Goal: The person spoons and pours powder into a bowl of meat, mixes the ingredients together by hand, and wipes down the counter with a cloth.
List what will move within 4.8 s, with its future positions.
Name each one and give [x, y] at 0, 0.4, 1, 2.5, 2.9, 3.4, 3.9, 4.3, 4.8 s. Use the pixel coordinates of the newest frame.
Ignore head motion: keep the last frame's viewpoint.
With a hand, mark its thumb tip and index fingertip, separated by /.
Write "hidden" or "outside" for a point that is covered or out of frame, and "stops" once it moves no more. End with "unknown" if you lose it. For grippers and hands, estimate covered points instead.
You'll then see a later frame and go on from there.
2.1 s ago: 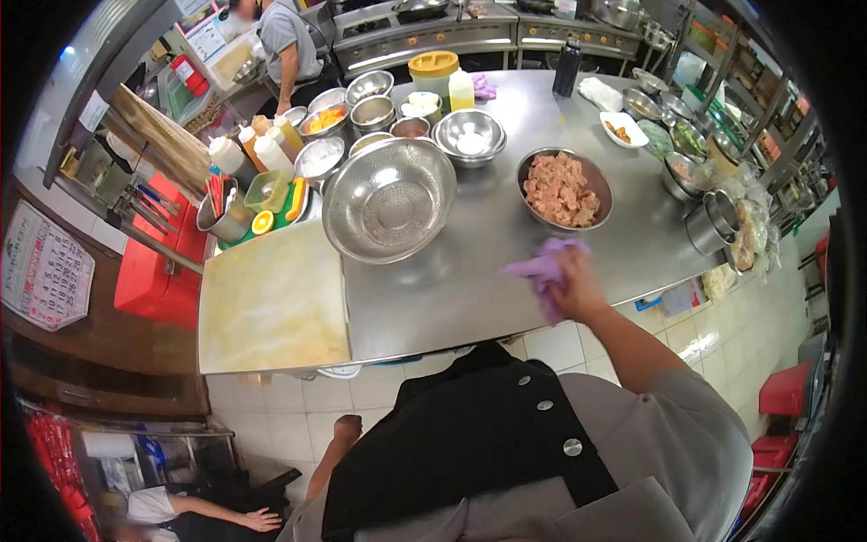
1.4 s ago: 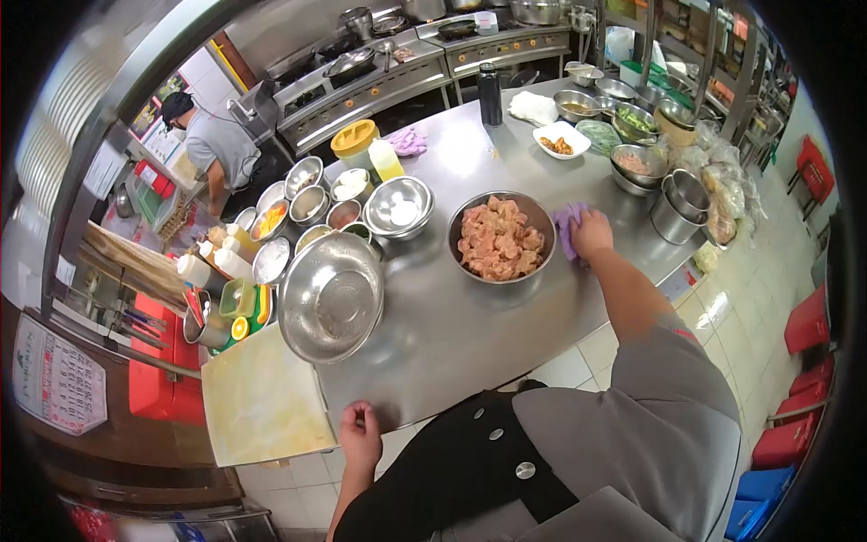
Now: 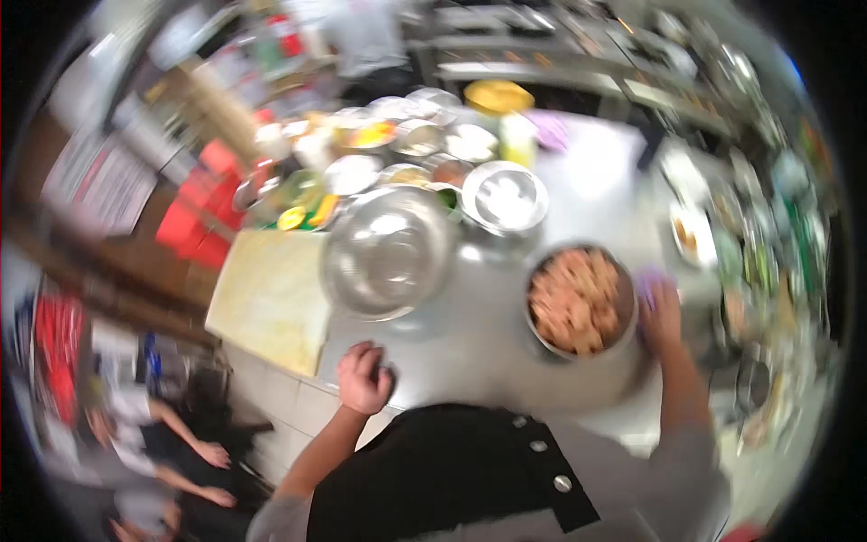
purple cleaning cloth: [652, 287] [674, 327] [672, 335] stops
small white paper ticket: [119, 120] [119, 120] [119, 120] [134, 85] [166, 40] hidden hidden hidden hidden
left hand: [384, 370]/[379, 352] [381, 377]/[373, 361] [337, 363]/[324, 348] [137, 98]/[133, 91] [178, 44]/[163, 35] [210, 41]/[169, 20] [206, 114]/[202, 82] [407, 373]/[413, 358] [366, 409]/[360, 415]
right hand: [643, 301]/[645, 279] [641, 326]/[644, 310] [611, 349]/[612, 334] [567, 410]/[576, 394] [567, 414]/[578, 396] [567, 416]/[581, 394] [569, 415]/[581, 393] [569, 416]/[581, 394] [565, 420]/[566, 404]

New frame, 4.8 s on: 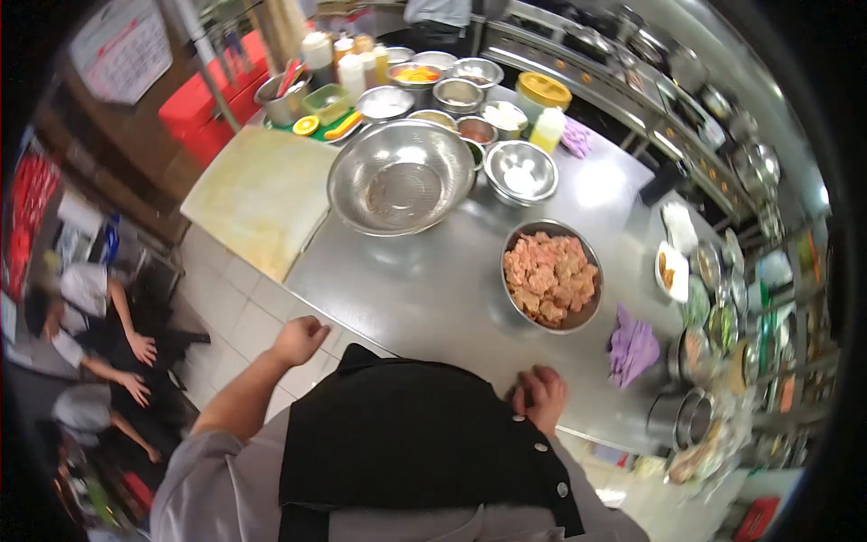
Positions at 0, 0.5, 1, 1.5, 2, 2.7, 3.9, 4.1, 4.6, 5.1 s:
steel pot of white powder: [433, 61] [433, 61] [433, 61] [433, 61] [433, 61] [436, 58] [253, 164] [253, 189] [258, 192] [283, 217]
white plastic spoon: hidden hidden hidden hidden hidden hidden [245, 165] [247, 195] [254, 197] [279, 230]
left hand: [327, 330]/[317, 335] [260, 414]/[257, 420] [233, 417]/[231, 423] [212, 372]/[211, 378] [187, 346]/[185, 356] [182, 355]/[180, 368] [196, 337]/[195, 343] [193, 350]/[192, 355] [151, 380]/[149, 387] [191, 356]/[189, 361]
right hand: [521, 391]/[528, 375] [377, 337]/[373, 331] [227, 261]/[226, 253] [375, 63]/[381, 66] [410, 47]/[419, 50] [423, 62]/[427, 60] [251, 188]/[248, 180] [252, 218]/[249, 207] [260, 179]/[279, 179] [285, 228]/[292, 239]

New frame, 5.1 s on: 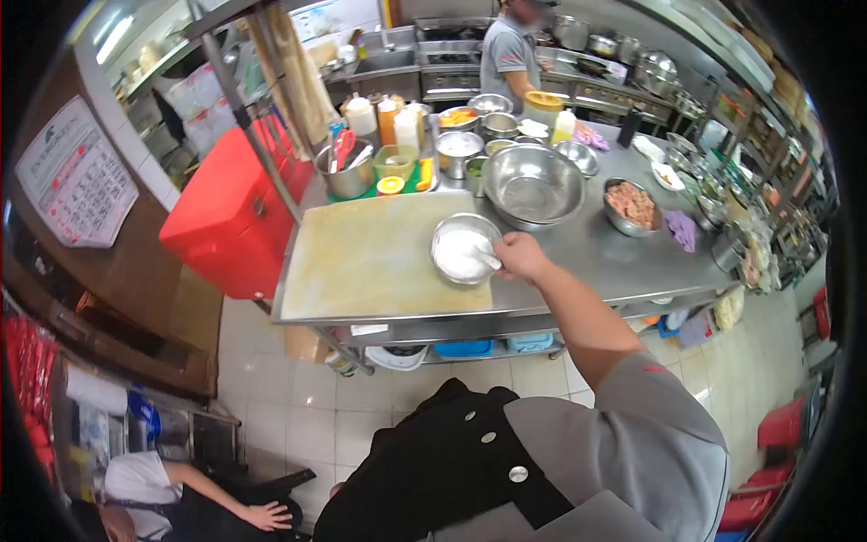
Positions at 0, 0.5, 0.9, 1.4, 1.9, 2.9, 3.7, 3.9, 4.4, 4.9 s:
steel pot of white powder: [466, 249] [575, 315] [630, 320] [626, 269] [608, 229] [630, 173] [632, 170] [635, 173] [621, 164] [638, 167]
white plastic spoon: [481, 256] [586, 323] [633, 322] [639, 263] [637, 232] [632, 183] [645, 170] [635, 189] [649, 178] [636, 188]
left hand: [353, 481]/[350, 489] [412, 406]/[413, 408] [590, 316]/[574, 311] [596, 267]/[573, 268] [591, 219]/[568, 219] [626, 165]/[599, 162] [625, 165]/[603, 154] [628, 168]/[606, 157] [616, 160]/[590, 152] [633, 165]/[609, 151]
right hand: [494, 247]/[497, 257] [602, 319]/[602, 331] [648, 318]/[648, 327] [647, 256]/[648, 255] [637, 214]/[634, 214] [641, 181]/[640, 187] [659, 184]/[656, 183] [643, 189]/[639, 194] [663, 184]/[659, 182] [645, 189]/[640, 195]

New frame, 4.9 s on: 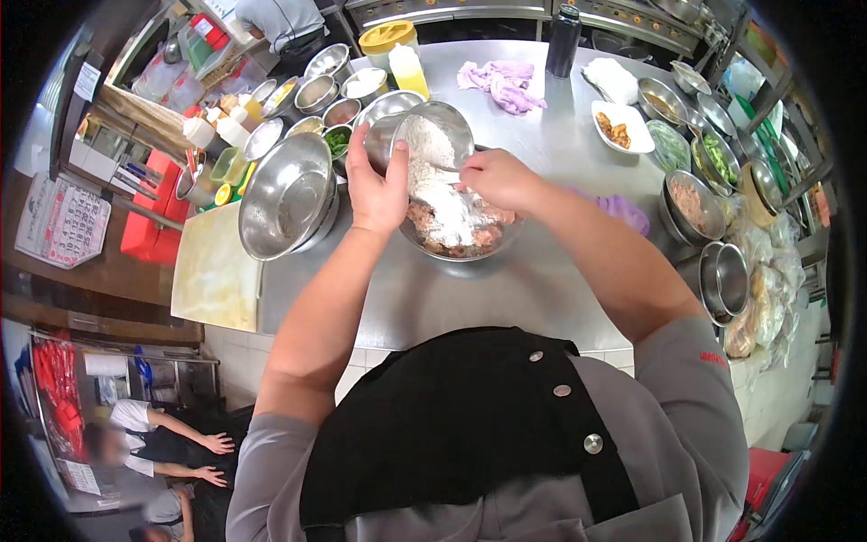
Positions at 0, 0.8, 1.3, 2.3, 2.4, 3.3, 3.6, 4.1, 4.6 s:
steel pot of white powder: [424, 145] [433, 133] [432, 135] [430, 138] [436, 141] [432, 183] [415, 189] [377, 172] [345, 190]
white plastic spoon: [442, 178] [450, 169] [452, 166] [454, 152] [455, 151] [431, 169] [432, 174] [422, 178] [366, 178]
right hand: [462, 179]/[462, 187] [485, 172]/[479, 172] [483, 171]/[477, 171] [497, 155]/[491, 150] [497, 154]/[494, 148] [483, 168]/[475, 161] [468, 172]/[470, 166] [454, 175]/[466, 189] [400, 190]/[416, 176]

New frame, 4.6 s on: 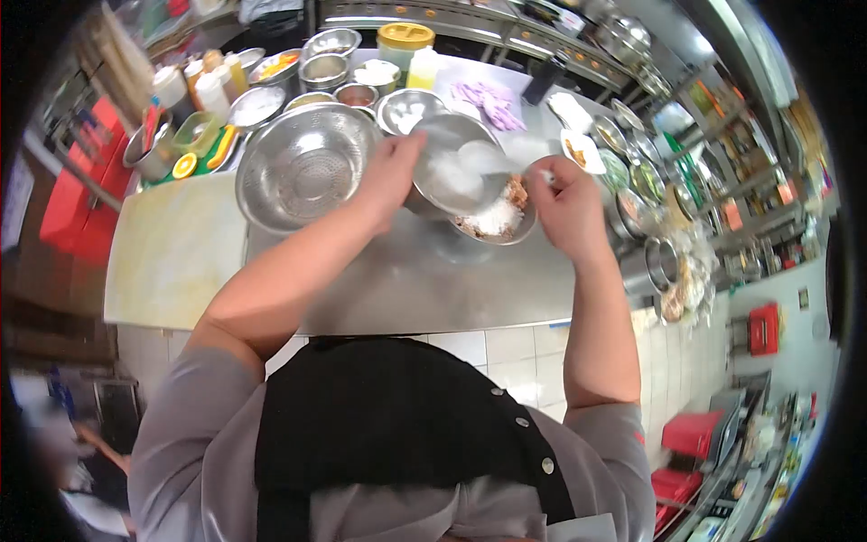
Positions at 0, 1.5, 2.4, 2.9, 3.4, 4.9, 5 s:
steel pot of white powder: [454, 164] [279, 30] [292, 45] stops
white plastic spoon: [488, 159] [284, 33] hidden hidden hidden hidden hidden
raw meat pieces: [494, 213] [494, 213] [494, 213] [494, 213] [494, 213] [480, 202] [479, 201]
left hand: [417, 131]/[415, 147] [268, 43]/[271, 47] [271, 45]/[270, 47] [239, 3]/outside [295, 275]/[296, 265] [357, 256]/[349, 244] [357, 257]/[349, 245]
right hand: [532, 175]/[538, 168] [407, 280]/[409, 265] [406, 276]/[408, 266] [408, 277]/[413, 275] [485, 226]/[473, 200] [486, 194]/[473, 169] [478, 204]/[466, 167]

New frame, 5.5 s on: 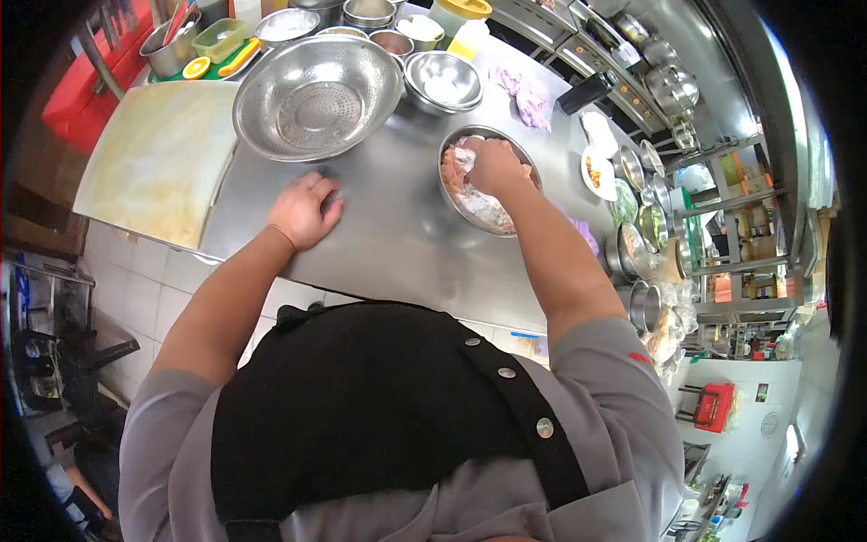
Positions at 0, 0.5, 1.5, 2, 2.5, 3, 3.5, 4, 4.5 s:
raw meat pieces: [481, 183] [490, 191] [495, 187] [495, 202] [493, 205] [502, 196] [494, 218] [507, 231] [491, 218]
right hand: [473, 177]/[465, 147] [507, 171]/[501, 148] [465, 196]/[454, 176] [489, 192]/[490, 160] [505, 203]/[493, 166] [465, 208]/[461, 187] [483, 195]/[482, 183] [519, 209]/[520, 192] [495, 240]/[480, 197]

